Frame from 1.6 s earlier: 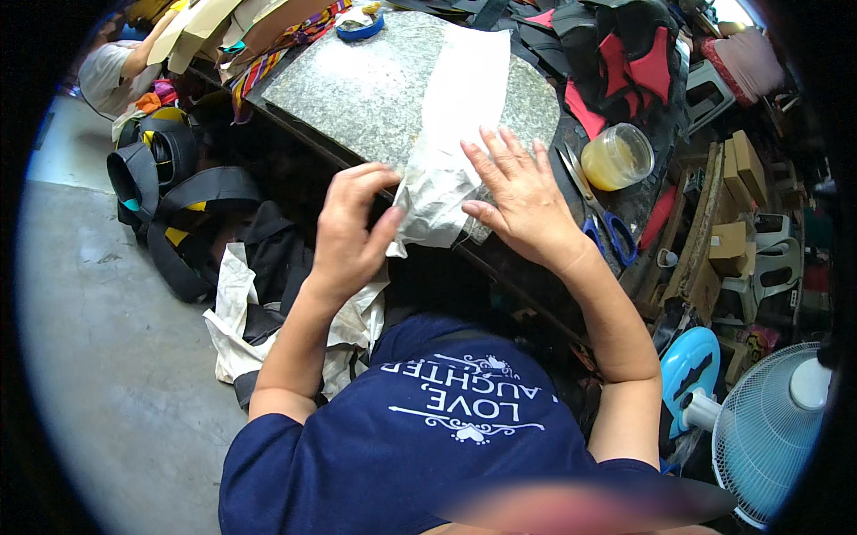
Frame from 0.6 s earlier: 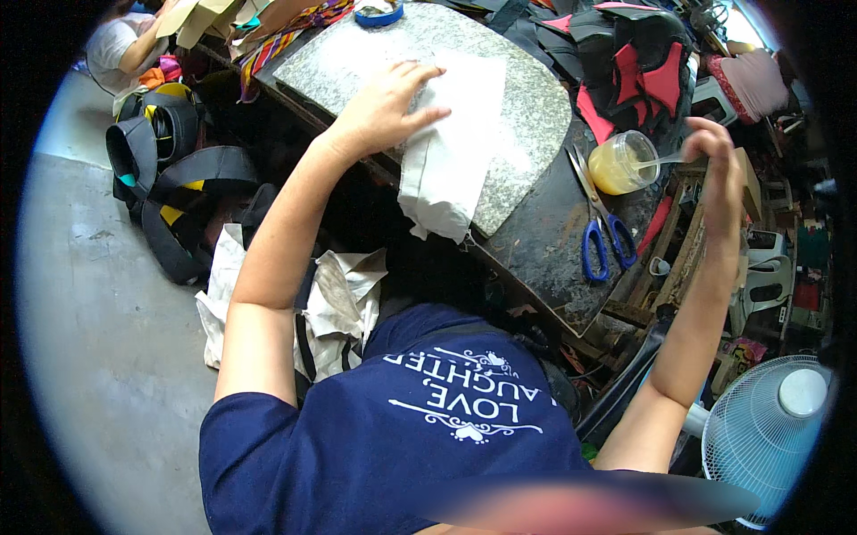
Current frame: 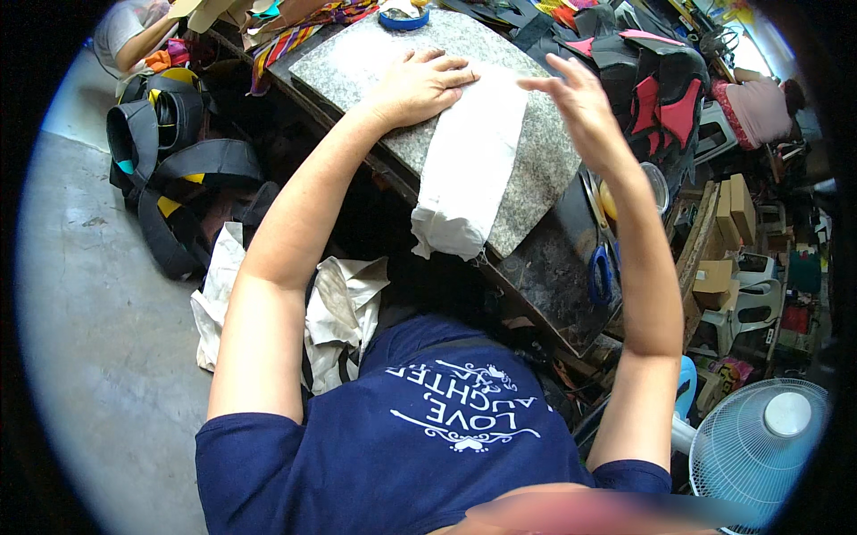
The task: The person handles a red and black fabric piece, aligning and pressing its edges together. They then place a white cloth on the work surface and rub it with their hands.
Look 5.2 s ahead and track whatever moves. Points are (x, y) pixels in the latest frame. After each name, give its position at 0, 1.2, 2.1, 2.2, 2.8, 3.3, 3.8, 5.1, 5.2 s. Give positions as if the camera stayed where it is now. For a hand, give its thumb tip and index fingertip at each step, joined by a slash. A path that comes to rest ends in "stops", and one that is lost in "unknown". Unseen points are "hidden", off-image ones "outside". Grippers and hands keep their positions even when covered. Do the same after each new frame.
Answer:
left hand: (455, 92)/(470, 72) (453, 97)/(471, 74) (454, 88)/(470, 60) (454, 83)/(468, 53) (454, 81)/(467, 48) (456, 85)/(470, 59) (458, 86)/(467, 62) (499, 97)/(510, 75) (513, 105)/(527, 83)
right hand: (549, 93)/(531, 79) (504, 196)/(487, 156) (645, 176)/(632, 161) (651, 171)/(641, 156) (642, 167)/(641, 160) (737, 173)/(670, 124) (483, 125)/(515, 81) (573, 92)/(562, 73) (571, 93)/(576, 63)

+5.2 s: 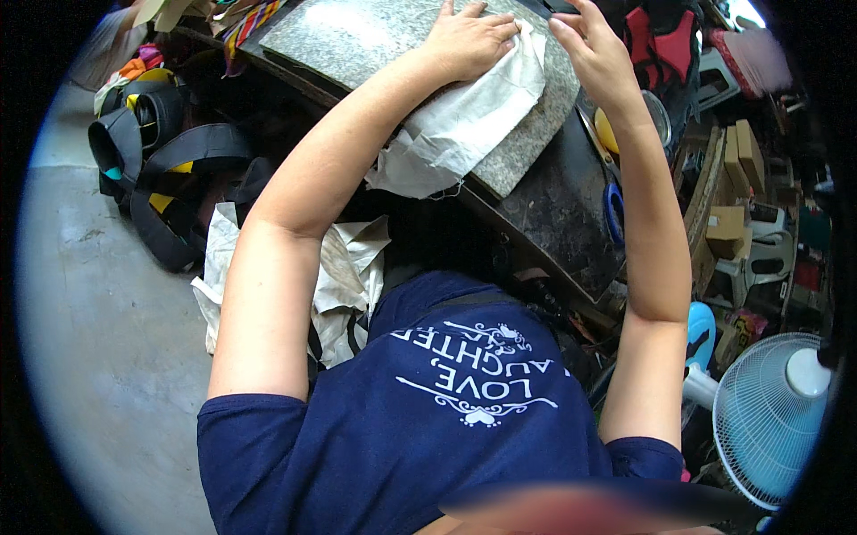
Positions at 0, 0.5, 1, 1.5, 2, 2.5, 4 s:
white cloth strip: (471, 112) (477, 116) (476, 116) (492, 115) (499, 116) (492, 119) (489, 114)
left hand: (499, 47)/(511, 25) (476, 54)/(486, 32) (509, 35)/(514, 10) (468, 91)/(485, 60) (463, 118)/(484, 63) (451, 113)/(482, 65) (454, 92)/(480, 59)
right hand: (557, 26)/outside (520, 72)/(539, 40) (520, 139)/(529, 87) (526, 136)/(541, 99) (639, 117)/(647, 104) (665, 144)/(659, 104) (639, 123)/(647, 122)

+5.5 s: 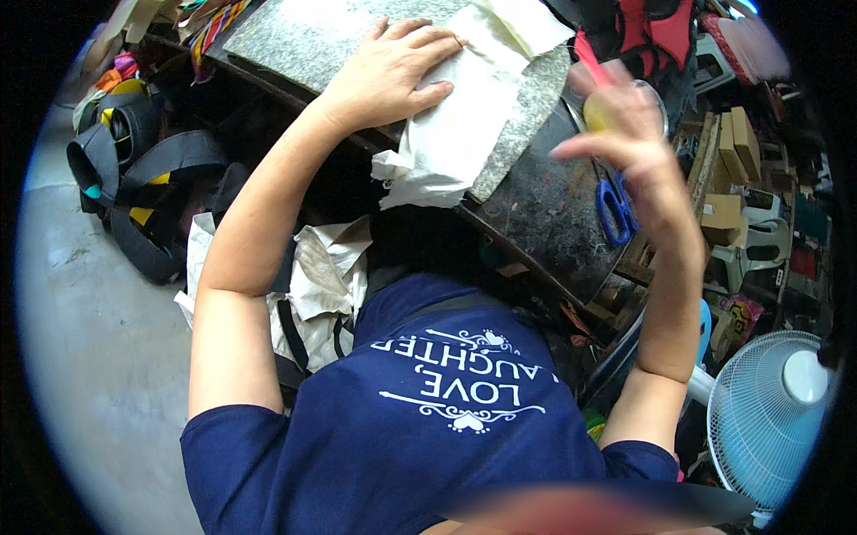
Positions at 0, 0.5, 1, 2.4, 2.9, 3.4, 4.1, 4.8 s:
white cloth strip: (471, 99) (472, 97) (466, 98) (464, 86) (470, 94) (480, 83) (449, 89) (464, 88)
left hand: (444, 84)/(458, 40) (443, 90)/(465, 51) (438, 80)/(456, 50) (438, 65)/(454, 30) (442, 86)/(451, 63) (454, 72)/(468, 40) (431, 64)/(457, 43) (443, 76)/(458, 41)
right hand: (620, 176)/(571, 148) (672, 82)/(650, 69) (556, 142)/(544, 88) (459, 226)/(452, 154) (625, 114)/(635, 106) (663, 124)/(662, 98) (449, 156)/(459, 81) (480, 149)/(494, 95)

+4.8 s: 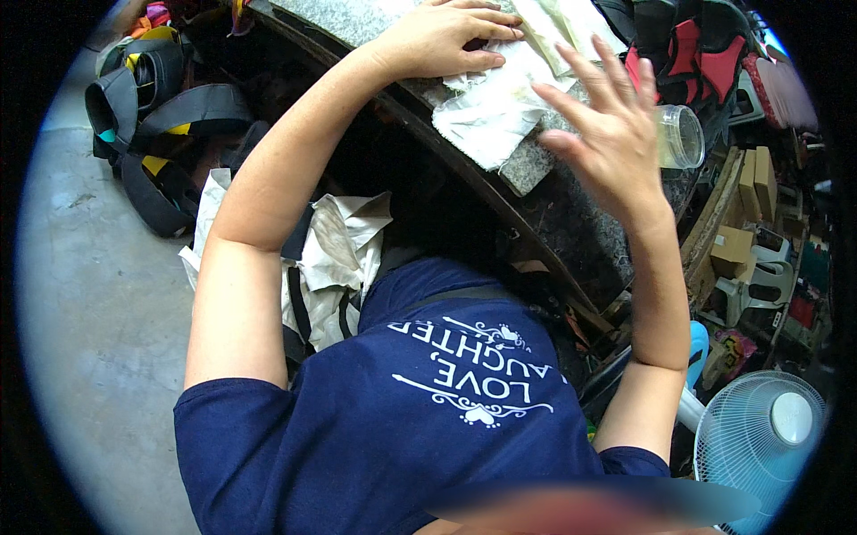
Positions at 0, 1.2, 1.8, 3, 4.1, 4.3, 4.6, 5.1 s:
white cloth strip: (513, 80) (523, 69) (515, 59) (517, 65) (460, 90) (470, 83) (499, 70) (499, 70)
left hand: (494, 64)/(513, 34) (492, 49)/(507, 18) (488, 51)/(509, 19) (479, 50)/(508, 18) (323, 149)/(328, 150) (315, 156)/(330, 147) (349, 77)/(364, 52) (408, 66)/(397, 60)
right hand: (530, 143)/(545, 92) (734, 151)/(714, 133) (471, 168)/(473, 94) (480, 195)/(481, 131) (607, 29)/outside (695, 73)/(688, 70) (659, 125)/(669, 124) (731, 129)/(720, 120)

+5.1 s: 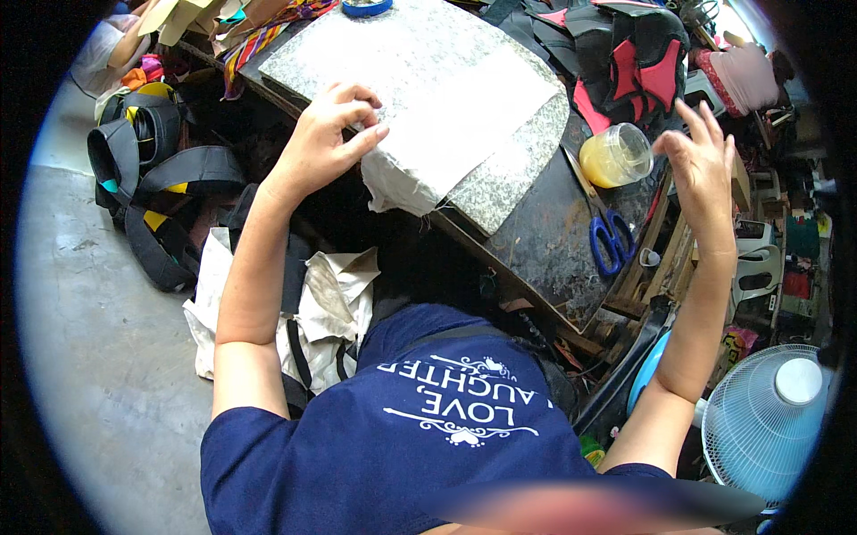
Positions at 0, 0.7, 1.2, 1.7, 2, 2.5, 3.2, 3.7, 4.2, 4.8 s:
white cloth strip: (455, 128) (454, 135) (450, 140) (454, 134) (454, 134) (455, 138) (449, 136) (446, 137) (440, 147) (444, 150)
left hand: (381, 131)/(372, 126) (421, 114)/(431, 98) (416, 116)/(426, 100) (415, 118)/(421, 103) (416, 118)/(421, 104) (416, 118)/(419, 103) (384, 82)/(383, 68) (389, 145)/(377, 110) (385, 145)/(375, 111) (418, 86)/(412, 75)
right hand: (671, 133)/(665, 128) (489, 99)/(526, 59) (467, 119)/(474, 69) (509, 89)/(519, 74) (475, 96)/(521, 56) (497, 53)/(529, 25) (612, 143)/(627, 140) (648, 132)/(650, 121) (438, 149)/(461, 97) (455, 152)/(463, 104)

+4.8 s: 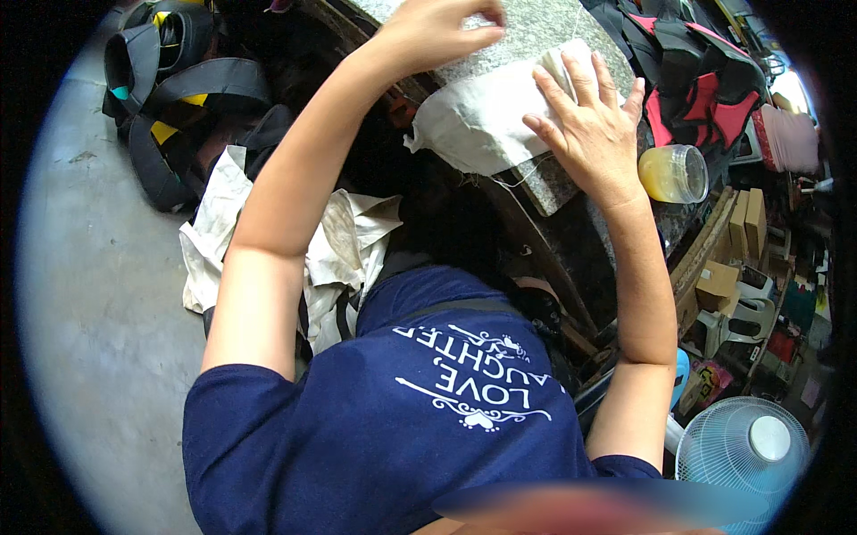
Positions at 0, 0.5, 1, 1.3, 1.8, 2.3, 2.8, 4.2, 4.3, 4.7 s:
white cloth strip: (509, 114) (512, 114) (510, 105) (495, 100) (497, 98) (501, 93) (523, 79) (517, 73) (517, 73) (537, 71)
left hand: (502, 41)/(494, 28) (568, 51)/(563, 45) (571, 39)/(565, 32) (570, 36)/(564, 30) (572, 34)/(565, 28) (571, 31)/(564, 26) (571, 28)/(563, 22) outside outside (534, 184)/(554, 144)
right hand: (523, 119)/(542, 74) (529, 112)/(550, 70) (517, 93)/(536, 54) (497, 113)/(511, 53) (494, 107)/(509, 54) (502, 98)/(522, 49) (462, 177)/(462, 127) (525, 174)/(547, 114) (518, 178)/(532, 118) (666, 190)/(679, 141)

